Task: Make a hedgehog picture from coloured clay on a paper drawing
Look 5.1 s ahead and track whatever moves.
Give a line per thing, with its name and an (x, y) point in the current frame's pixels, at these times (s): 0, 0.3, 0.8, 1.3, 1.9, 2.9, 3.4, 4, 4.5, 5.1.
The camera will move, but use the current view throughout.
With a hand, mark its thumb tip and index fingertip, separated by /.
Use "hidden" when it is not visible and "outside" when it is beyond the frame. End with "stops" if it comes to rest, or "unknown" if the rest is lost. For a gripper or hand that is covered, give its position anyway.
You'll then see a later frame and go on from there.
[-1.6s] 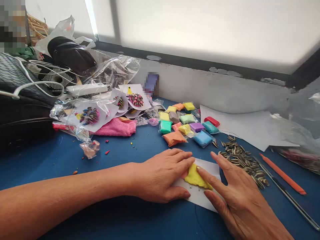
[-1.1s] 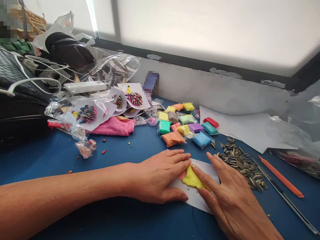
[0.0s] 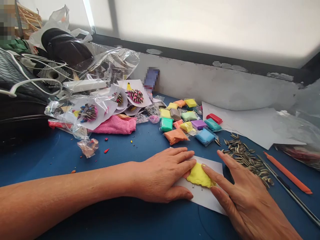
left hand: (193, 201)/(197, 163) (194, 201)/(196, 159) (194, 202)/(199, 160) (194, 201)/(200, 160) (194, 201)/(201, 161) (195, 200)/(200, 162) (195, 200)/(201, 163) (195, 201)/(200, 163) (195, 199)/(200, 162) (193, 200)/(198, 156)
right hand: (211, 186)/(203, 164) (215, 186)/(210, 165) (225, 187)/(237, 195) (225, 190)/(220, 185) (219, 191)/(210, 174) (221, 191)/(213, 174) (219, 191)/(212, 168) (218, 192)/(211, 170) (214, 189)/(209, 165) (212, 186)/(204, 165)

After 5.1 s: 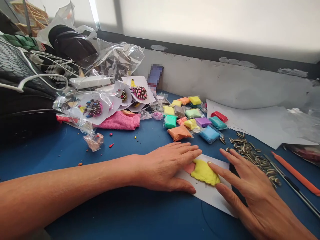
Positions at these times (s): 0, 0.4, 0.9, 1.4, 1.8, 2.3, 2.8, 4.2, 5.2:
right hand: (216, 184)/(208, 163) (215, 189)/(205, 166) (206, 187)/(196, 168) (208, 188)/(199, 167) (205, 186)/(198, 165) (206, 183)/(200, 163) (203, 184)/(194, 164) (209, 185)/(199, 165) (207, 190)/(195, 169)

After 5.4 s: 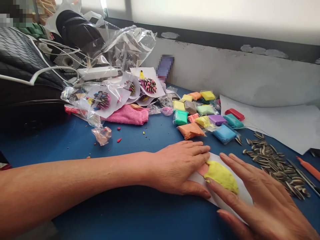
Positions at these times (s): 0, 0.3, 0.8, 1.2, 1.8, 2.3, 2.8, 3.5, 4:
left hand: (211, 200)/(211, 156) (212, 202)/(212, 157) (212, 200)/(212, 157) (212, 200)/(212, 157) (210, 201)/(216, 162) (212, 203)/(217, 162) (212, 202)/(216, 161) stops
right hand: (222, 204)/(209, 183) (222, 204)/(207, 182) (220, 203)/(206, 179) (222, 198)/(211, 171) (227, 198)/(217, 170) (239, 207)/(224, 182) (252, 204)/(258, 218) (242, 191)/(239, 182) (236, 191)/(229, 178)

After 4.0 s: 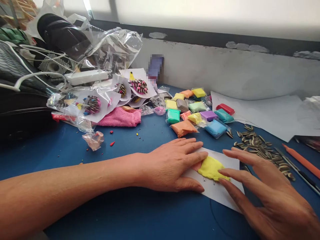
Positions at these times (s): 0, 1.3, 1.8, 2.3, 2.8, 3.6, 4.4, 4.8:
left hand: (204, 194)/(207, 155) (208, 198)/(210, 154) (208, 196)/(209, 152) (210, 199)/(209, 152) (210, 199)/(210, 154) (209, 197)/(209, 153) (206, 196)/(206, 150) (206, 193)/(206, 151)
right hand: (227, 181)/(220, 170) (242, 181)/(236, 178) (235, 186)/(226, 164) (233, 185)/(226, 163) (227, 178)/(217, 158) (220, 180)/(215, 157) (242, 175)/(254, 189) (250, 177)/(258, 190)

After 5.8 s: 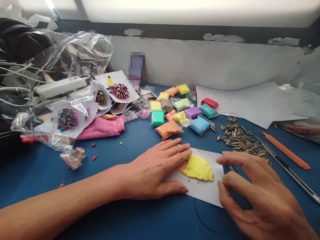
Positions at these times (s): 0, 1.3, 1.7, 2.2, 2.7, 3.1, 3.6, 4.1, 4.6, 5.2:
right hand: (222, 179)/(226, 189) (209, 180)/(213, 173) (215, 178)/(210, 174) (218, 179)/(214, 176) (213, 177)/(208, 172) (207, 175)/(205, 164) (208, 177)/(207, 169) (209, 190)/(197, 178) (206, 195)/(193, 178) (214, 189)/(204, 176)

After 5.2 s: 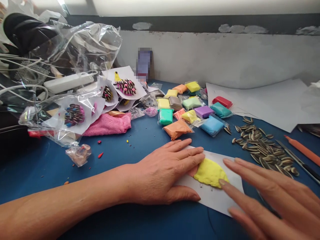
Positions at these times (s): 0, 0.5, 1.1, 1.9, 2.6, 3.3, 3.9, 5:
right hand: (232, 200)/(220, 185) (227, 199)/(212, 184) (233, 204)/(220, 183) (228, 187)/(220, 181) (208, 178)/(214, 156) (208, 178)/(210, 159) (216, 197)/(207, 180) (214, 199)/(204, 182)

